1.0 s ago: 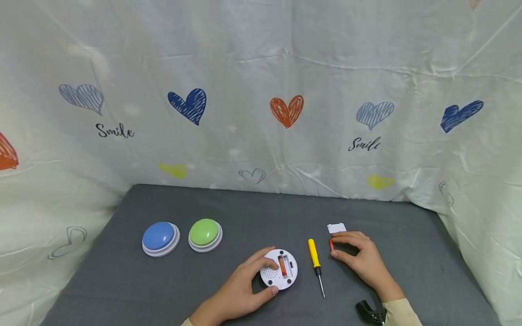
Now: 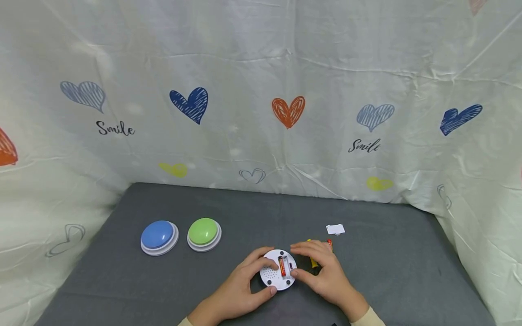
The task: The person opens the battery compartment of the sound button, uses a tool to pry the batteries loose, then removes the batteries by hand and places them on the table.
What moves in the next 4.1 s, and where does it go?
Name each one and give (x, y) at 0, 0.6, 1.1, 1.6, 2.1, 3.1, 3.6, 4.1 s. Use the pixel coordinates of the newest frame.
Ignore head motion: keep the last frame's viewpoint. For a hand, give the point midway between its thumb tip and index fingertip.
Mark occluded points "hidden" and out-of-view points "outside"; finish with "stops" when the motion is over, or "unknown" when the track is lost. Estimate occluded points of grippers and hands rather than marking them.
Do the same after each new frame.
red battery: (282, 267) (284, 269) (284, 270) (286, 266) (288, 265) (316, 249) (334, 244) (337, 246)
right hand: (275, 257) (266, 267) (265, 267) (267, 263) (268, 261) (298, 246) (314, 242) (317, 244)

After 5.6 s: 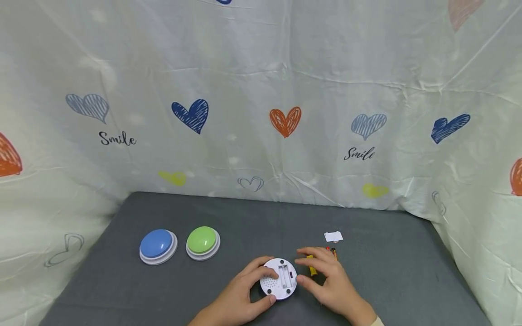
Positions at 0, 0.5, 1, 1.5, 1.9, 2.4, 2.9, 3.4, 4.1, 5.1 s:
white round sound button: (278, 278) (278, 278) (277, 278) (278, 261) (277, 227) (275, 211) (271, 211) stops
green sound button with white base: (203, 243) (203, 243) (203, 243) (203, 243) (203, 243) (203, 243) (203, 243) (203, 243) (205, 242) (269, 276)
left hand: (263, 284) (263, 283) (263, 283) (263, 267) (262, 233) (261, 215) (249, 215) (187, 226) (187, 238) (251, 270)
right hand: (280, 265) (265, 280) (263, 280) (262, 259) (261, 226) (260, 208) (252, 207) (193, 227) (189, 237) (253, 269)

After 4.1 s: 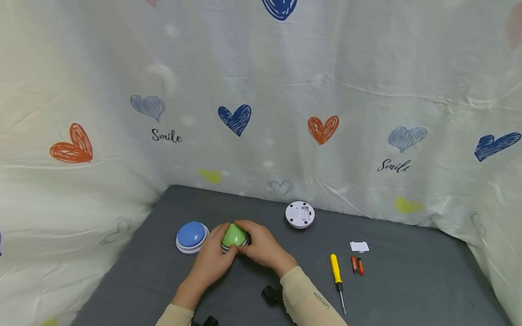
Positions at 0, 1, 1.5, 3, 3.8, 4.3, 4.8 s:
green sound button with white base: (236, 237) (296, 276) (296, 277) (296, 268) (299, 275) stops
left hand: (219, 232) (278, 268) (278, 273) (280, 261) (278, 259) (279, 263) (280, 272)
right hand: (221, 231) (279, 268) (282, 271) (287, 263) (289, 259) (291, 262) (284, 265)

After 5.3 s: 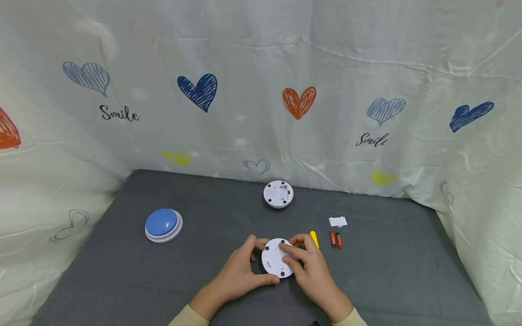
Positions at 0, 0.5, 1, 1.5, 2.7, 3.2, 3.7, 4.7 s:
white battery cover: (270, 263) (270, 263) (270, 263) hidden hidden hidden (279, 268) (286, 262)
right hand: (265, 249) (264, 248) (263, 252) (260, 262) (257, 269) (255, 270) (258, 266) (268, 258)

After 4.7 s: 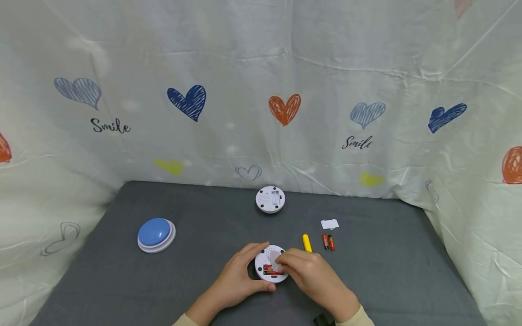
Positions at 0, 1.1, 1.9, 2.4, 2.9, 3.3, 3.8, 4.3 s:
white battery cover: (277, 263) (318, 226) (356, 224) stops
yellow-handled screwdriver: (308, 244) (308, 244) (308, 244) (308, 244) (308, 244) (308, 244) (308, 244) (313, 255)
right hand: (262, 262) (303, 227) (340, 223) (338, 225) (339, 224) (331, 218) (292, 241) (287, 246)

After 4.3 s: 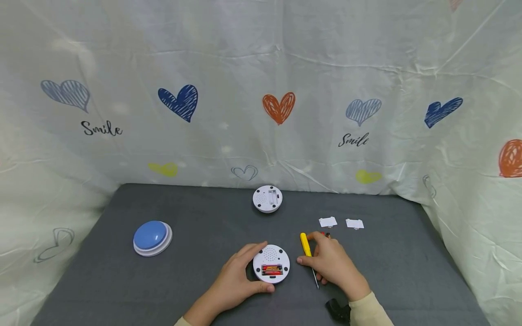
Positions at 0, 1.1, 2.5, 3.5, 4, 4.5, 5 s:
yellow-handled screwdriver: (309, 255) (302, 240) (304, 247) (310, 243) (311, 241) (311, 241) (308, 245)
left hand: (257, 260) (256, 257) (254, 257) (258, 260) (248, 253) (250, 265) (255, 263)
right hand: (285, 246) (285, 230) (287, 239) (296, 234) (296, 233) (298, 230) (292, 236)

